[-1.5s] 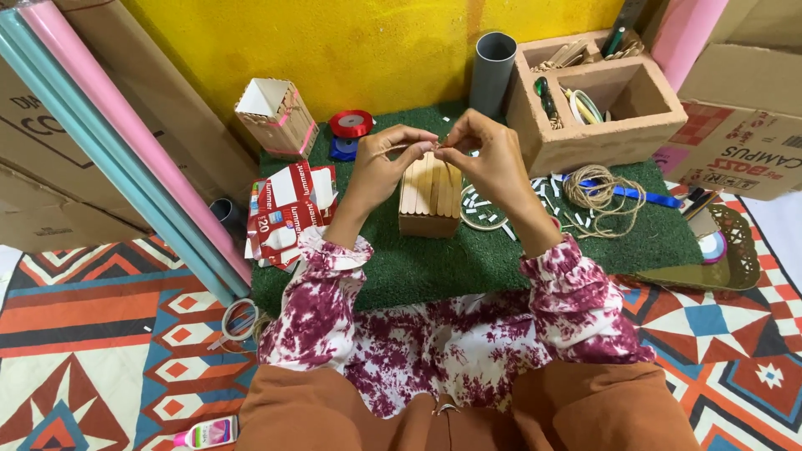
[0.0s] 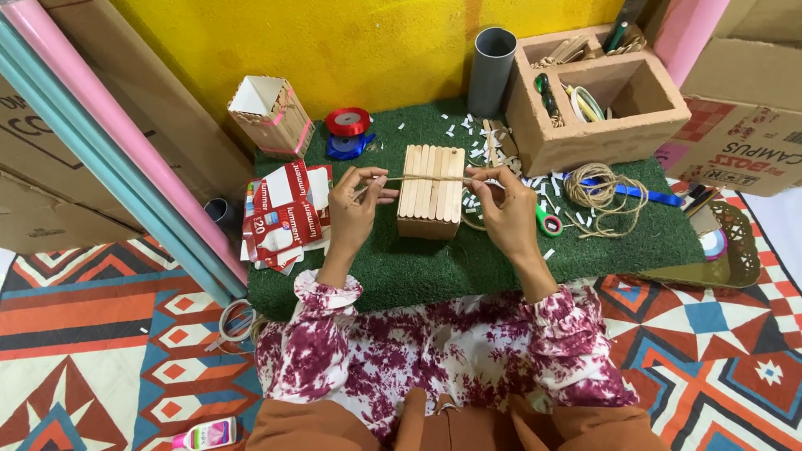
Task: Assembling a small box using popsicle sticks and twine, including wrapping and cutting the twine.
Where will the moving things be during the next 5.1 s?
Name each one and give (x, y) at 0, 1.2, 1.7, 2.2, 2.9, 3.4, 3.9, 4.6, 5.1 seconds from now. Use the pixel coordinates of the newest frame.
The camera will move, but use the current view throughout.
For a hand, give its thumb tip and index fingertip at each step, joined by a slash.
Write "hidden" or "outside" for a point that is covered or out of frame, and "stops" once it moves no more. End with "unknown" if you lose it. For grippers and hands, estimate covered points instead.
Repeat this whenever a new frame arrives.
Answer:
piece of jute twine: (432, 178) (429, 179) (428, 179) (427, 177) (427, 177) (431, 195) (432, 209) (435, 219) (433, 220)
left hand: (380, 176)/(386, 173) (386, 195)/(391, 191) (386, 194)/(391, 189) (384, 197)/(389, 192) (390, 196)/(393, 193) (395, 193)/(397, 192) (398, 203)/(400, 200) (401, 204)/(399, 200) (401, 201)/(394, 199)
right hand: (478, 181)/(473, 181) (464, 195)/(464, 193) (463, 195)/(463, 193) (464, 191)/(461, 187) (459, 195)/(457, 189) (458, 172)/(454, 166) (455, 165)/(456, 164) (450, 168)/(453, 169) (450, 170)/(451, 170)

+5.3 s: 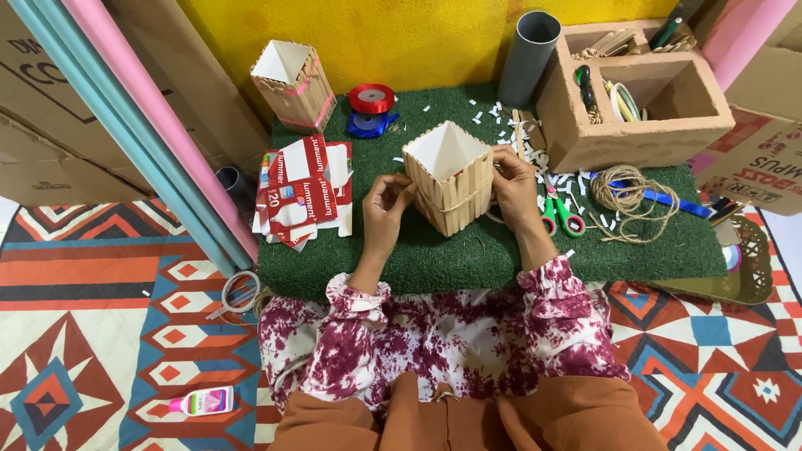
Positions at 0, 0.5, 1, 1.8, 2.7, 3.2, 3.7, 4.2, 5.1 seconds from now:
piece of jute twine: (451, 208) (445, 207) (438, 209) (438, 208) (441, 220) (433, 217) stops
left hand: (417, 187)/(411, 184) (403, 186)/(401, 178) (404, 178)/(405, 186) (391, 183)/(398, 182) (396, 196)/(401, 194) (394, 183)/(392, 177) (399, 182)/(394, 173) (389, 172)/(393, 169) (386, 177)/(389, 177)
right hand: (478, 161)/(477, 160) (471, 170)/(470, 163) (467, 173)/(465, 167) (469, 174)/(465, 167) (466, 175)/(465, 171) (461, 179)/(461, 174) stops

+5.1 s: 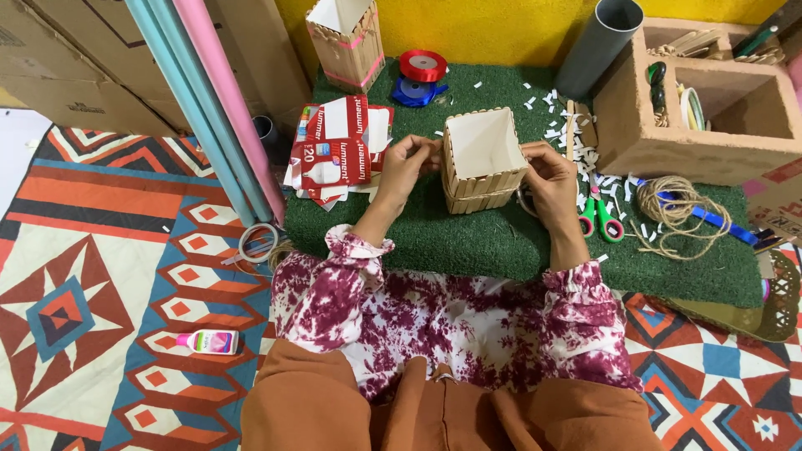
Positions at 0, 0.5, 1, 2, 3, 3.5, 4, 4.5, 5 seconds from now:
left hand: (432, 146)/(435, 146) (436, 148)/(431, 141) (439, 158)/(437, 150) (439, 150)/(441, 142) (434, 160)/(437, 162) (433, 159)/(440, 158) (438, 161)/(445, 158) (445, 157)/(439, 147) (438, 165)/(435, 148)
right hand: (510, 162)/(512, 157) (513, 161)/(515, 157) (511, 162)/(512, 157) (534, 157)/(515, 158) (526, 146)/(511, 150) (527, 147)/(510, 147) (531, 146)/(512, 142) (527, 149)/(510, 144) (525, 149)/(510, 157)

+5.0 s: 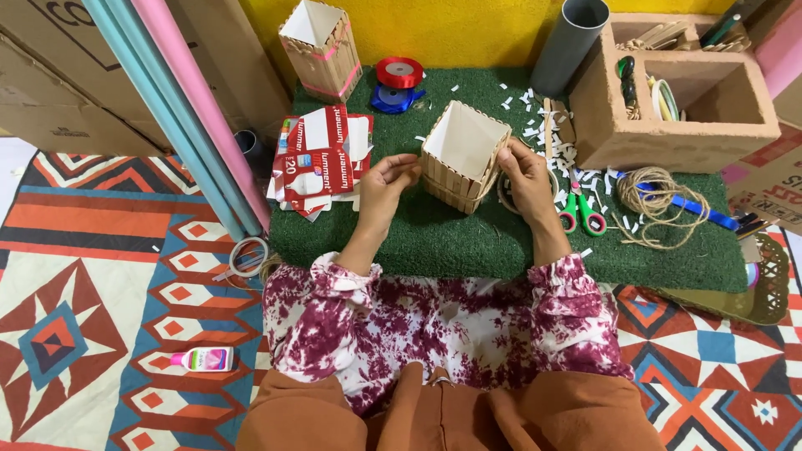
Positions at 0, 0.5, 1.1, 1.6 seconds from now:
left hand: (417, 173)/(413, 156) (416, 165)/(413, 151) (421, 176)/(425, 163) (425, 181)/(427, 173)

